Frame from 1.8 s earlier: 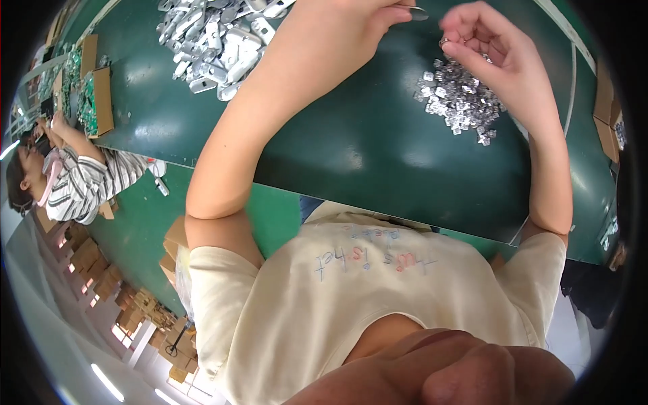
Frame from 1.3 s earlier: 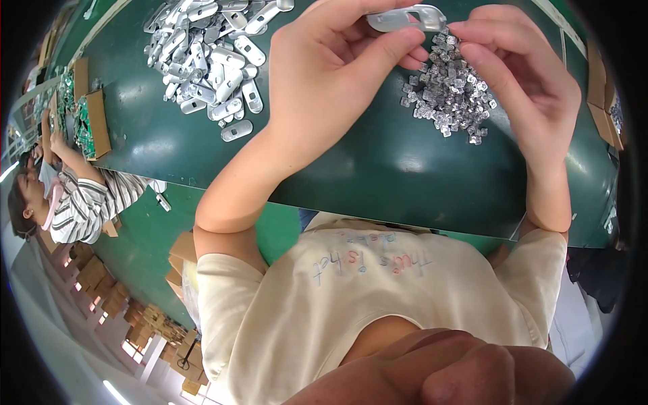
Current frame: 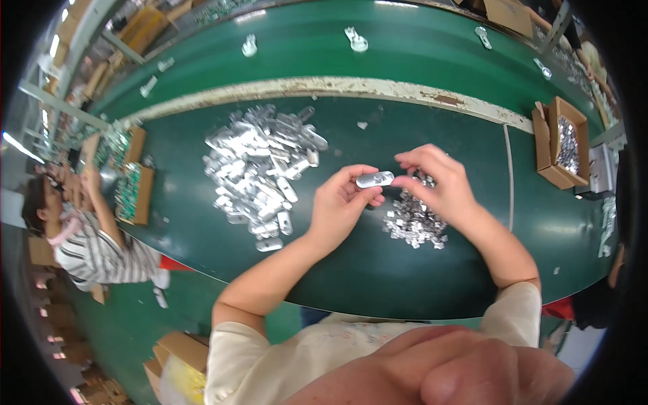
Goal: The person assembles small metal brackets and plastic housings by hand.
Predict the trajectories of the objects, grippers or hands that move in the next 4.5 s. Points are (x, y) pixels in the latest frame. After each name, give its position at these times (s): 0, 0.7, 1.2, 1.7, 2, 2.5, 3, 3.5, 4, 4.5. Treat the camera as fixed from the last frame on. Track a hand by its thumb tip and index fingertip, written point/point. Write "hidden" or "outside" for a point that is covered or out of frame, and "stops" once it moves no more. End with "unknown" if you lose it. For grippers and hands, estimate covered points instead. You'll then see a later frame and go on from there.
silver oval plate: (375, 179) (360, 168) (362, 168) (365, 173) (368, 176) (372, 173) (379, 174) hidden hidden hidden
pale green plastic housing: (483, 37) (483, 37) (483, 37) (483, 37) (445, 25) (411, 48) (397, 133) (417, 209) (415, 213) (410, 211)
left hand: (375, 189)/(374, 171) (361, 174)/(361, 160) (365, 175)/(364, 160) (368, 180)/(367, 165) (369, 183)/(368, 168) (375, 181)/(374, 166) (380, 186)/(379, 167) (405, 220)/(406, 194) (400, 209)/(405, 186) (395, 209)/(393, 183)
right hand: (401, 178)/(404, 159) (419, 133)/(419, 132) (423, 131)/(423, 125) (447, 50)/(463, 34) (424, 44)/(442, 44) (421, 54)/(418, 44) (430, 105)/(427, 91) (429, 215)/(426, 190) (429, 219)/(422, 198) (425, 216)/(416, 194)

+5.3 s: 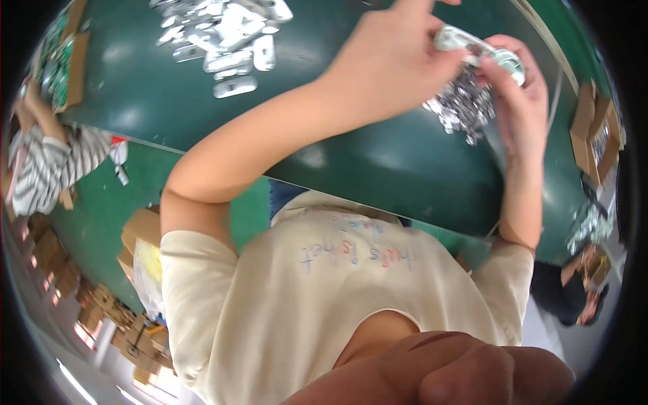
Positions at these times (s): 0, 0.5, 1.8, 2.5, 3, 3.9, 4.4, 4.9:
silver oval plate: hidden outside (463, 59) (452, 41) (458, 52) (429, 26) (434, 40) (470, 61)
small square silver piece: hidden hidden (493, 53) (488, 57) (477, 65) hidden hidden (477, 65)
left hand: (468, 57)/(449, 5) outside (453, 79)/(458, 61) (460, 61)/(466, 25) (466, 76)/(477, 35) (428, 39)/(431, 16) (426, 50)/(431, 30) (469, 78)/(470, 48)

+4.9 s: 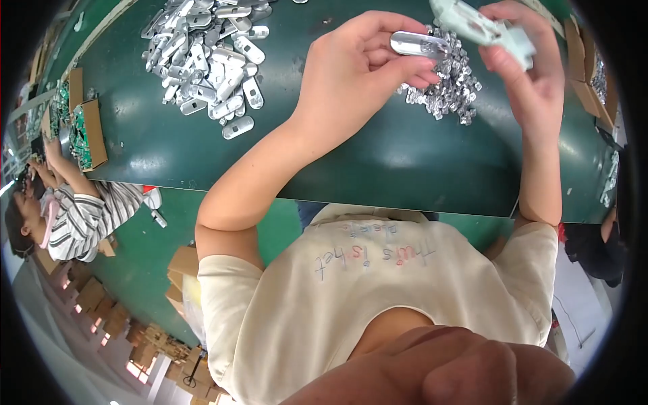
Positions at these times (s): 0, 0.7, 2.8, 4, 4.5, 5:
silver oval plate: hidden hidden hidden (411, 44) (412, 40) (431, 47)
pale green plastic housing: (483, 28) (451, 76) hidden hidden hidden hidden
small square silver piece: hidden hidden (413, 50) (420, 53) (429, 60) (438, 68)
left hand: (423, 62)/(417, 31) (432, 81)/(446, 48) (351, 42)/(353, 37) (397, 59)/(393, 30) (389, 56)/(384, 26) (402, 72)/(396, 40)
right hand: (494, 42)/(489, 12) (456, 91)/(466, 52) (431, 55)/(431, 46) (442, 66)/(435, 40) (445, 75)/(418, 46) (457, 69)/(450, 46)

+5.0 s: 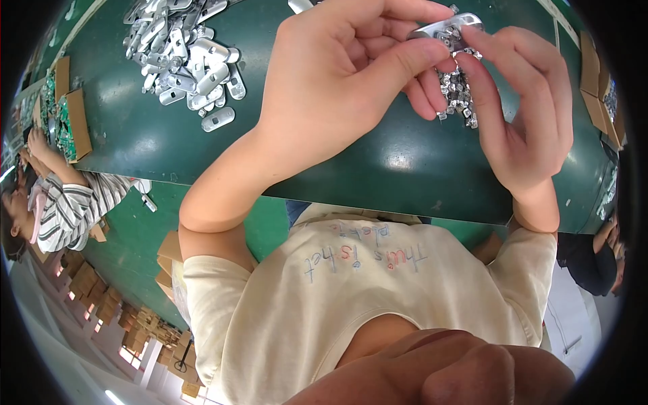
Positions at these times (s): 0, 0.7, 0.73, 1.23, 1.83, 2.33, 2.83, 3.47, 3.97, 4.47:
silver oval plate: (448, 27) (470, 48) (477, 49) (463, 52) (402, 15) (417, 13) hidden hidden hidden hidden
pale green plastic housing: hidden hidden hidden hidden hidden outside (470, 55) (455, 58) outside hidden
small square silver piece: (455, 53) (475, 61) (485, 63) (470, 52) hidden hidden hidden hidden hidden hidden
left hand: (410, 54)/(404, 16) (419, 70)/(419, 31) (420, 71)/(420, 31) (410, 81)/(410, 41) (402, 36)/(395, 4) (414, 33)/(412, 0) (430, 56)/(428, 13) (419, 48)/(417, 1) outside (297, 25)/(306, 6)
right hand: (475, 57)/(472, 28) (485, 81)/(488, 66) (488, 82)/(491, 69) (476, 59)/(481, 22) unknown

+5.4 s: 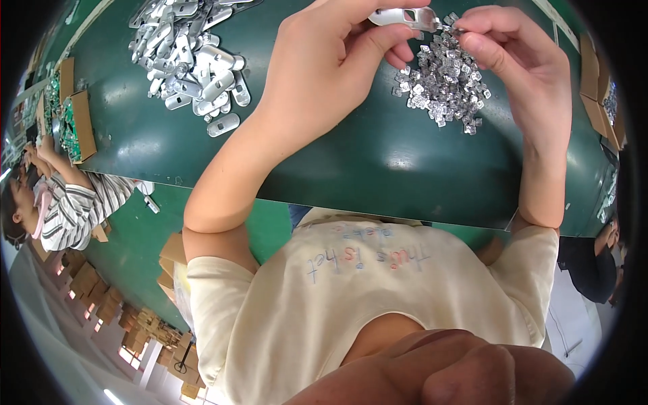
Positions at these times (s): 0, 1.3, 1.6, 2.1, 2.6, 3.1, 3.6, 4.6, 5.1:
silver oval plate: (403, 18) outside (398, 2) (412, 45) hidden hidden hidden hidden hidden
pale green plastic housing: hidden hidden hidden (474, 62) (457, 63) (453, 69) (461, 68) hidden hidden
small square silver piece: (457, 32) outside (405, 1) hidden hidden hidden hidden hidden hidden
left hand: (426, 43)/(472, 28) (362, 4)/outside (411, 20)/outside (434, 67)/(440, 40) (431, 69)/(431, 43) (433, 67)/(433, 39) (438, 67)/(437, 41) outside (322, 70)/(314, 56)

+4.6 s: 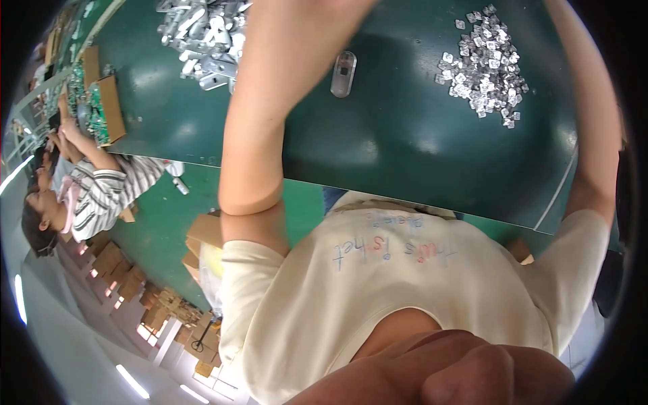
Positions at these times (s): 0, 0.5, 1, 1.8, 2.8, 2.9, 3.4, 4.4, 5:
silver oval plate: (343, 74) hidden hidden (471, 26) (469, 23) (473, 29) (477, 24) hidden hidden
small square silver piece: hidden hidden (449, 67) (499, 35) (475, 35) (473, 35) hidden hidden hidden
left hand: outside (376, 58)/(368, 44) outside (464, 39)/(470, 8) (463, 44)/(462, 14) (466, 47)/(467, 23) (470, 47)/(468, 13) (490, 72)/(492, 36) (485, 68)/(487, 36)

